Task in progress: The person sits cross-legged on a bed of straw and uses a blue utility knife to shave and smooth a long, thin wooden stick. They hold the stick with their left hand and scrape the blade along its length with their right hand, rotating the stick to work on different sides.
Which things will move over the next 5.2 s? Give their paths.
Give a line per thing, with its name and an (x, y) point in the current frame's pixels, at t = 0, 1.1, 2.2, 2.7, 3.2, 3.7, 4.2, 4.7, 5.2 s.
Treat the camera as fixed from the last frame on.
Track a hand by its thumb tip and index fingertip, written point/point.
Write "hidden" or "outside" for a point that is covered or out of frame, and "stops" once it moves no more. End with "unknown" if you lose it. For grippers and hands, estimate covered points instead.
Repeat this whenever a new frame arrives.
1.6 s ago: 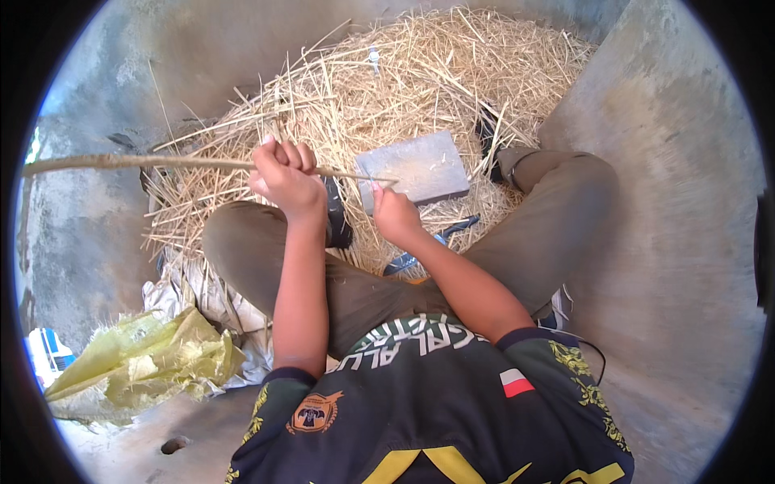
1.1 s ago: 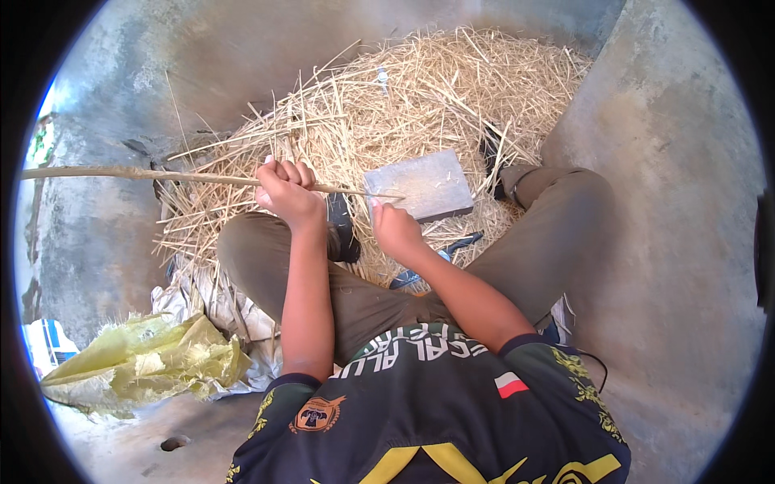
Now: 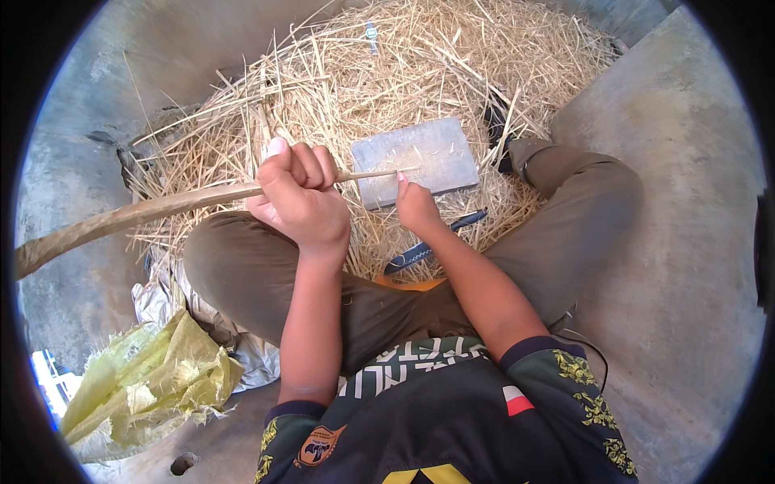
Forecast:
long thin wooden stick: (220, 194) (171, 160) (190, 196) (182, 191) (201, 191) (190, 188) (150, 203) (166, 206) (177, 201)
blue utility knife: (401, 177) (393, 171) (377, 177) (376, 180) (396, 175) (402, 174) (416, 171) (382, 180) (393, 181)
left hand: (270, 143)/(286, 192) (248, 127)/(261, 173) (224, 153)/(254, 196) (228, 149)/(253, 188) (264, 144)/(280, 188) (251, 146)/(272, 186) (200, 155)/(249, 195) (207, 166)/(258, 201) (203, 160)/(251, 195)
right hand: (401, 176)/(404, 199) (396, 166)/(399, 186) (381, 180)/(391, 199) (379, 183)/(389, 201) (396, 179)/(403, 198) (402, 175)/(408, 192) (410, 170)/(413, 187) (382, 182)/(389, 203) (393, 182)/(397, 199)

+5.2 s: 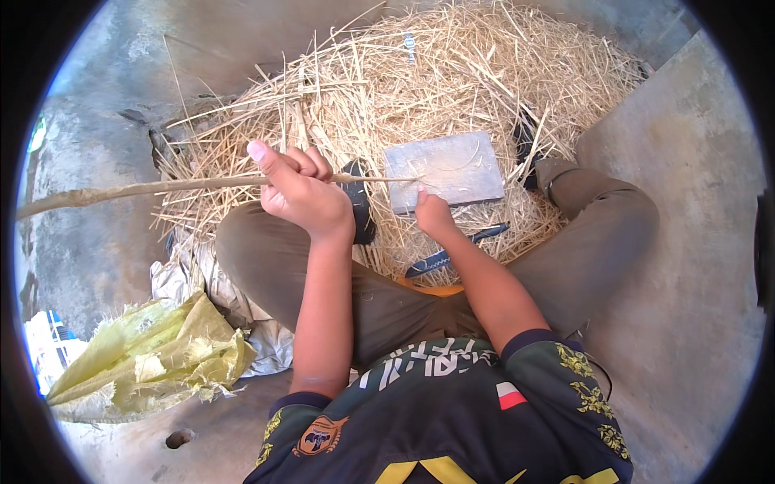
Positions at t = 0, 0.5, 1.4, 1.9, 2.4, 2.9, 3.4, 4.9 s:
long thin wooden stick: (220, 181) (236, 185) (207, 184) (230, 177) (205, 185) (204, 180) (195, 188) (238, 169)
blue utility knife: (421, 188) (411, 184) (407, 182) (416, 189) (426, 191) (416, 186) (450, 179) (449, 182)
left hand: (250, 147)/(292, 185) (259, 148)/(302, 188) (234, 154)/(282, 184) (250, 145)/(296, 182) (230, 155)/(277, 183) (251, 150)/(289, 183) (233, 153)/(258, 183) (320, 126)/(316, 170)
right hand: (421, 188)/(423, 206) (412, 185)/(416, 207) (406, 186)/(409, 205) (418, 189)/(422, 210) (427, 188)/(430, 206) (417, 189)/(424, 206) (450, 182)/(461, 193) (446, 185)/(448, 206)

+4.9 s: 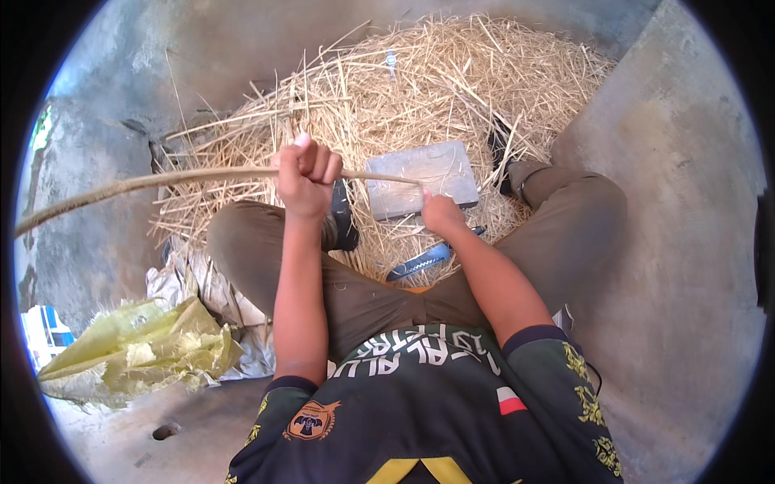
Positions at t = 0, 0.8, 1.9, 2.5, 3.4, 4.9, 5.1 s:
long thin wooden stick: (228, 172) (241, 179) (199, 186) (186, 154) (172, 136) (198, 197) (204, 219)
blue utility knife: (425, 190) (401, 188) (391, 185) (397, 187) (380, 185) (415, 175) (413, 179)
left hand: (295, 136)/(293, 174) (313, 142)/(301, 183) (312, 134)/(307, 180) (303, 130)/(306, 168) (271, 174)/(337, 161) (239, 197)/(309, 182) (232, 213)/(303, 190)
right hand: (422, 193)/(426, 213) (401, 189)/(404, 215) (393, 187)/(397, 204) (397, 190)/(405, 206) (382, 186)/(387, 210) (415, 176)/(428, 192) (413, 181)/(427, 195)

